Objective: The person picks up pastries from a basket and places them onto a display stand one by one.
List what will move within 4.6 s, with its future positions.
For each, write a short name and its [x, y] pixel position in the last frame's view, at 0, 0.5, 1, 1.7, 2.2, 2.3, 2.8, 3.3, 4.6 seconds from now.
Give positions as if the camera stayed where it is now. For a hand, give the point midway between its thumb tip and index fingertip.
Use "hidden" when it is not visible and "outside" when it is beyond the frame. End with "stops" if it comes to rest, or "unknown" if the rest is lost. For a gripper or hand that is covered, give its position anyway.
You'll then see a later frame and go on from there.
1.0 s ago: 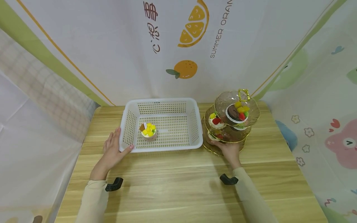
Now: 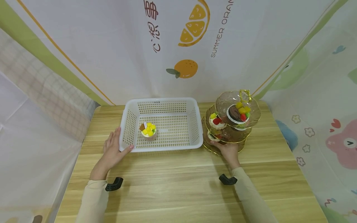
pastry topped with yellow mango cubes: [148, 130] [148, 130] [148, 130] [148, 130] [148, 130] [148, 130] [148, 130] [148, 128] [192, 134]
right hand: [215, 137] [216, 139] [218, 148] [171, 121] [148, 122] [148, 124] [146, 131] [147, 129] [191, 135]

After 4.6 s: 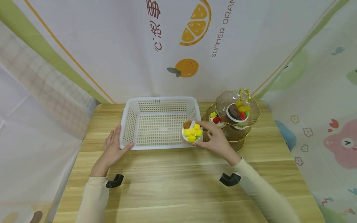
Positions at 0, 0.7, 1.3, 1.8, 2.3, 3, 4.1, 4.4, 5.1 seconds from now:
pastry topped with yellow mango cubes: [192, 133] [228, 150] [243, 153] [243, 146] [239, 142] [235, 136] stops
right hand: [191, 133] [227, 151] [242, 153] [243, 146] [239, 142] [232, 140] [233, 137] [234, 137] unknown

